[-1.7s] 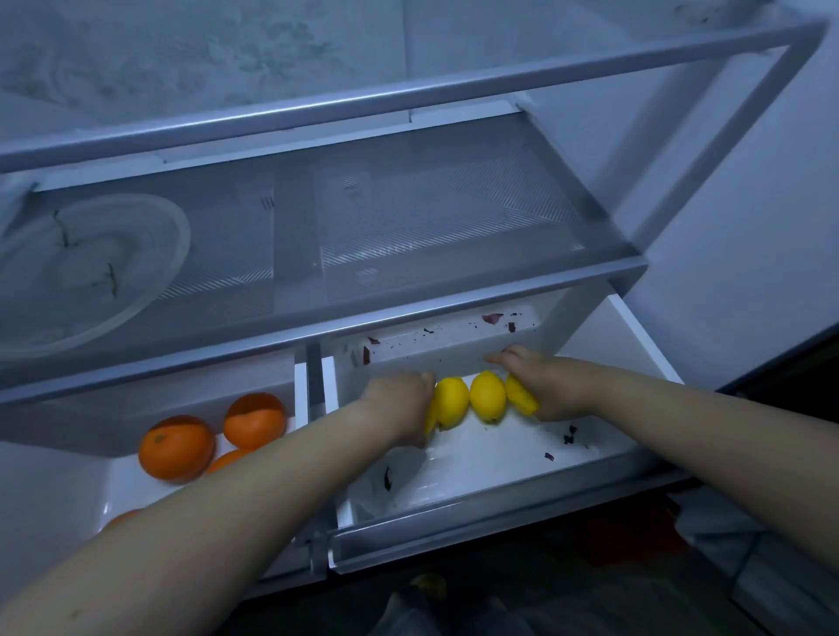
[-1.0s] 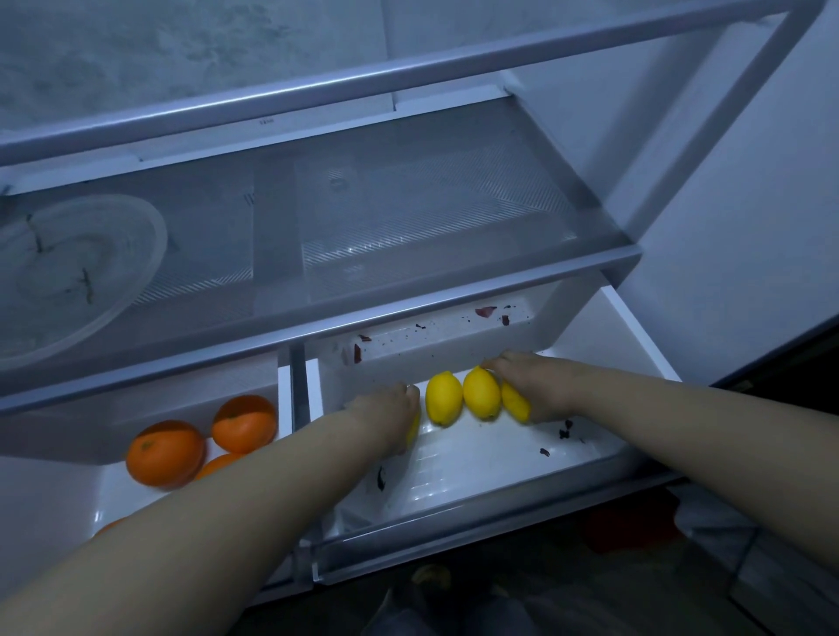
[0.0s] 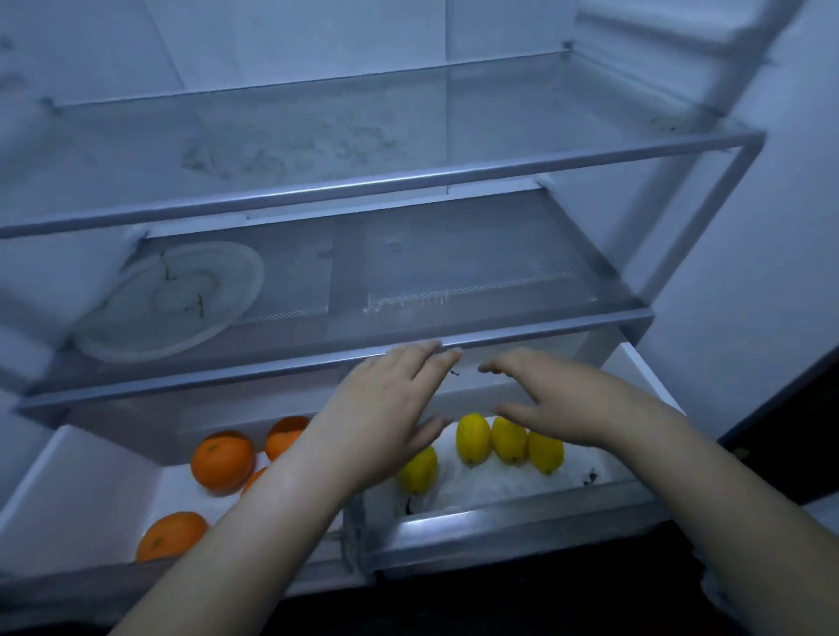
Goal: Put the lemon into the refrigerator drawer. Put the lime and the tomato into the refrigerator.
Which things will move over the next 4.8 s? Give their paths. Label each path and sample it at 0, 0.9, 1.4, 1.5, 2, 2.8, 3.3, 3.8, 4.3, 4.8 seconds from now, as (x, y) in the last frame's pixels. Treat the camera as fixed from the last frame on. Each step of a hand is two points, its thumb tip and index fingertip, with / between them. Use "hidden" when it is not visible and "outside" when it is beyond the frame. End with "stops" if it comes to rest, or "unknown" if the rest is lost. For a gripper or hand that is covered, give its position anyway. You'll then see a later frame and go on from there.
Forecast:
right hand: (486, 401)/(473, 358) outside unknown

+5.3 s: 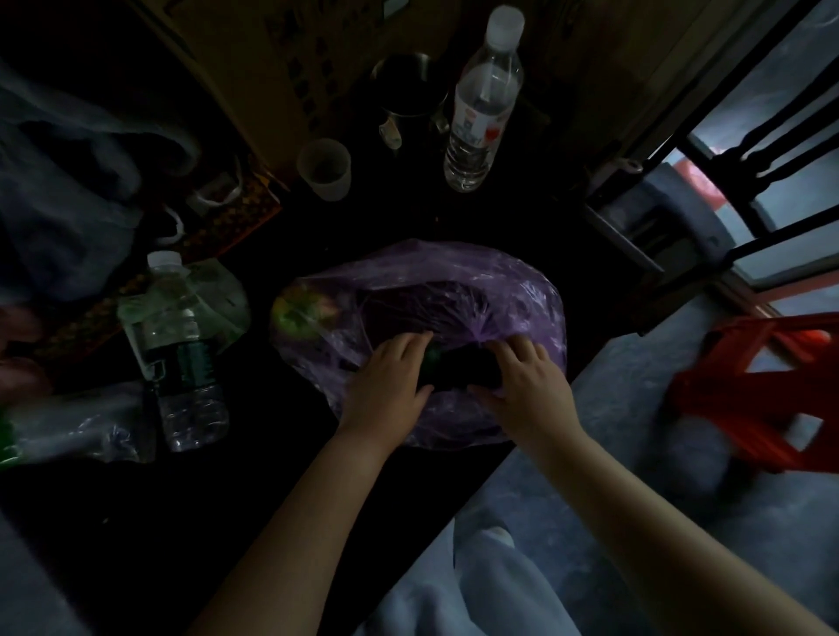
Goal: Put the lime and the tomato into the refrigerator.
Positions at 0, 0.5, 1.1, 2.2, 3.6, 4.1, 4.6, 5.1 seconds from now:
green lime: (425, 362) (425, 363) (636, 485) hidden hidden hidden hidden hidden
green lime: (480, 367) (470, 363) (777, 551) hidden hidden hidden hidden hidden
left hand: (433, 379)/(430, 323) (428, 375)/(428, 320) (614, 525)/(675, 450) unknown
right hand: (475, 392)/(491, 350) (462, 384)/(476, 336) (743, 576)/(837, 503) unknown

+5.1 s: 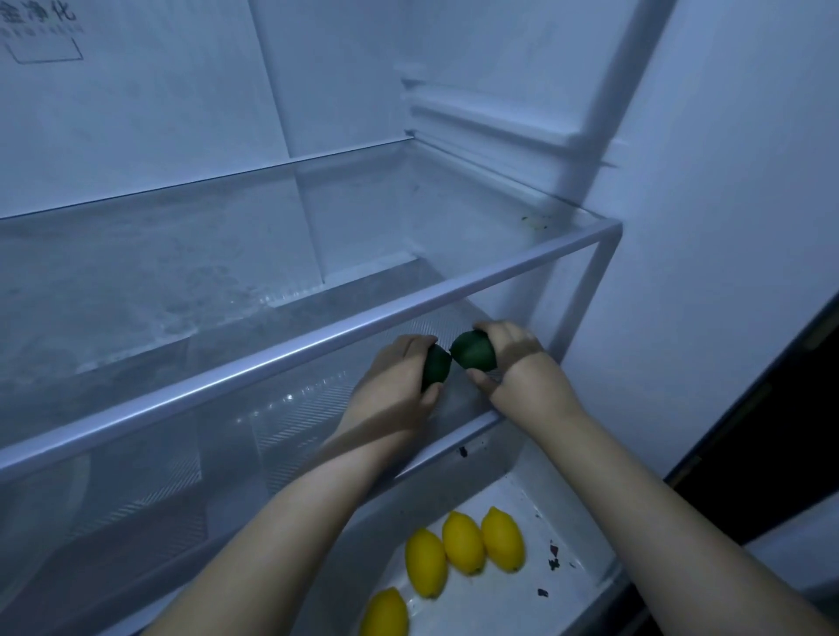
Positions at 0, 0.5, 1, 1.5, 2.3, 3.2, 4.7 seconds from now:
green lime: (434, 366) (427, 368) (460, 404) (460, 404) hidden hidden hidden
green lime: (475, 350) (482, 365) (525, 387) (525, 387) hidden hidden hidden
left hand: (437, 376)/(434, 334) (433, 387)/(412, 321) (479, 631)/(401, 526) unknown
right hand: (470, 367)/(475, 323) (473, 368)/(479, 322) (514, 544)/(498, 461) unknown

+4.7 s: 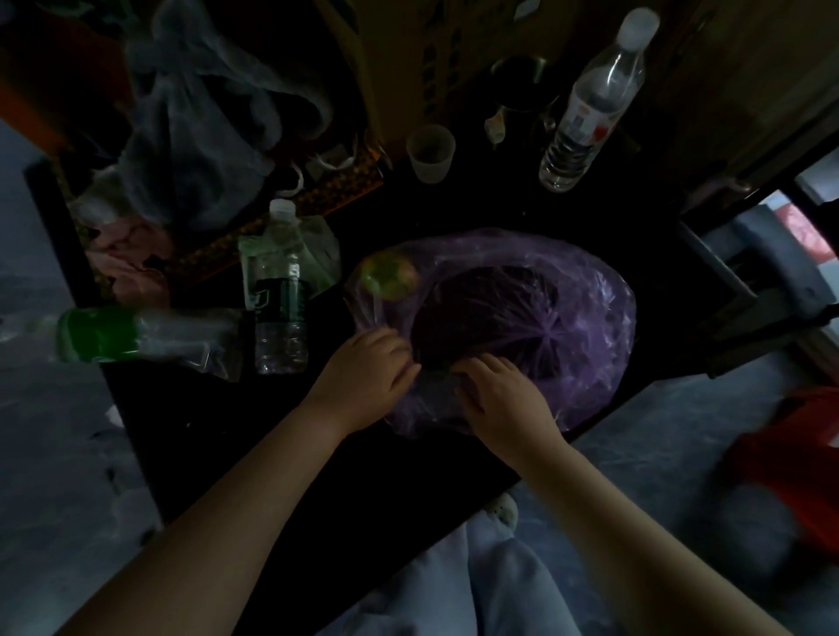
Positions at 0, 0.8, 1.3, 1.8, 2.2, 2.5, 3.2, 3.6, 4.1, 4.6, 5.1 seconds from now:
green lime: hidden (429, 375) (443, 357) (461, 326) (463, 323) (468, 320) (518, 318) (718, 414) hidden hidden hidden
red and green tomato: (388, 275) (388, 275) (388, 275) (401, 249) (414, 257) (417, 260) (453, 285) (616, 343) outside hidden hidden
left hand: (418, 360)/(402, 370) (379, 384)/(387, 357) (387, 319)/(382, 267) (412, 279)/(394, 222) (424, 279)/(410, 224) (429, 281)/(411, 223) (466, 318)/(450, 228) (622, 394)/(646, 290) unknown
right hand: (456, 387)/(451, 370) (427, 395)/(435, 348) (431, 369)/(447, 326) (451, 335)/(466, 292) (456, 334)/(467, 294) (460, 330)/(473, 289) (511, 338)/(538, 288) (684, 437)/(758, 389) unknown

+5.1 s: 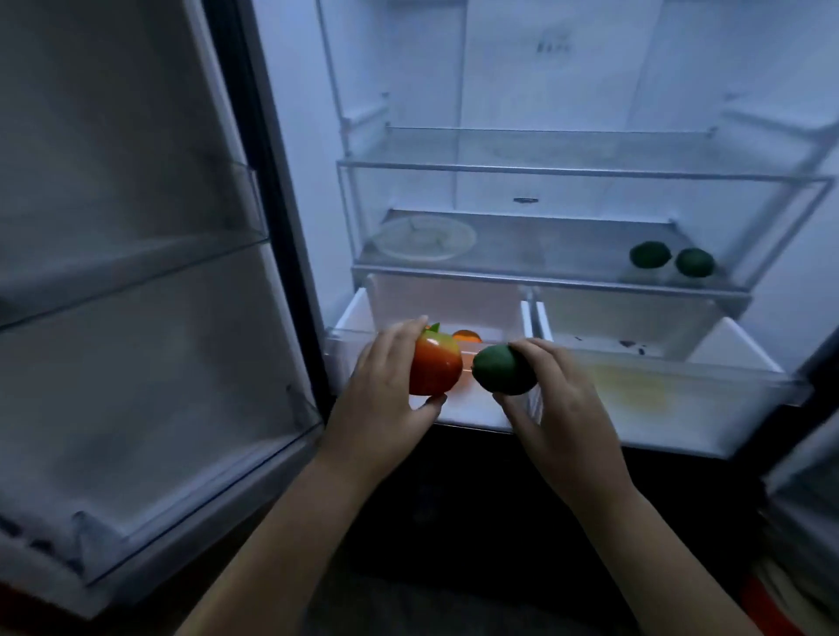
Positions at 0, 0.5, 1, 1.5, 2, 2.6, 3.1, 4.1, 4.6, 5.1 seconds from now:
green lime: (503, 368) (574, 309) (589, 258) (626, 252) (618, 257) stops
red and green tomato: (431, 362) (511, 288) (541, 227) (615, 164) (645, 138) (653, 137) (653, 139) (645, 139) stops
left hand: (443, 397)/(431, 318) (512, 314)/(514, 253) (540, 251)/(547, 198) (624, 190)/(616, 136) (651, 159)/(651, 109) (661, 147)/(658, 112) (657, 156)/(661, 121) (630, 178)/(616, 138) (564, 245)/(548, 207) (535, 365)/(520, 332)
right hand: (498, 394)/(511, 343) (567, 325)/(583, 287) (581, 269)/(594, 242) (619, 258)/(631, 235) (615, 262)/(624, 235) (618, 264)/(629, 236) (621, 267)/(628, 241) (633, 247)/(638, 222) (600, 286)/(608, 256) (580, 385)/(589, 352)

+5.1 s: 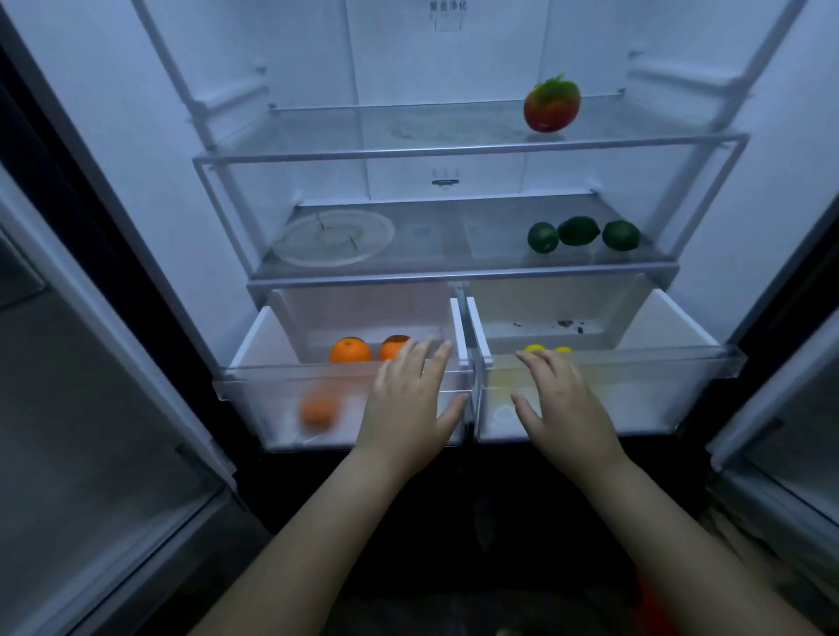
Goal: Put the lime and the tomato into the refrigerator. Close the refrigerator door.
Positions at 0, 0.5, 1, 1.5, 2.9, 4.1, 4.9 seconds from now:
clear refrigerator drawer: (351, 370) (351, 370) (344, 375) (351, 365) (364, 330) (387, 314) (368, 338)
clear refrigerator drawer: (596, 361) (596, 361) (598, 361) (592, 356) (568, 322) (570, 307) (482, 346)
left hand: (462, 390)/(442, 348) (454, 427)/(450, 379) (449, 415)/(454, 371) (449, 388)/(453, 352) (445, 343)/(446, 290) (434, 340)/(437, 288) (156, 619)/(110, 554)
right hand: (517, 399)/(522, 358) (527, 402)/(527, 370) (529, 395)/(524, 365) (524, 381)/(518, 353) (525, 342)/(505, 292) (521, 338)/(503, 287) (253, 528)/(226, 472)

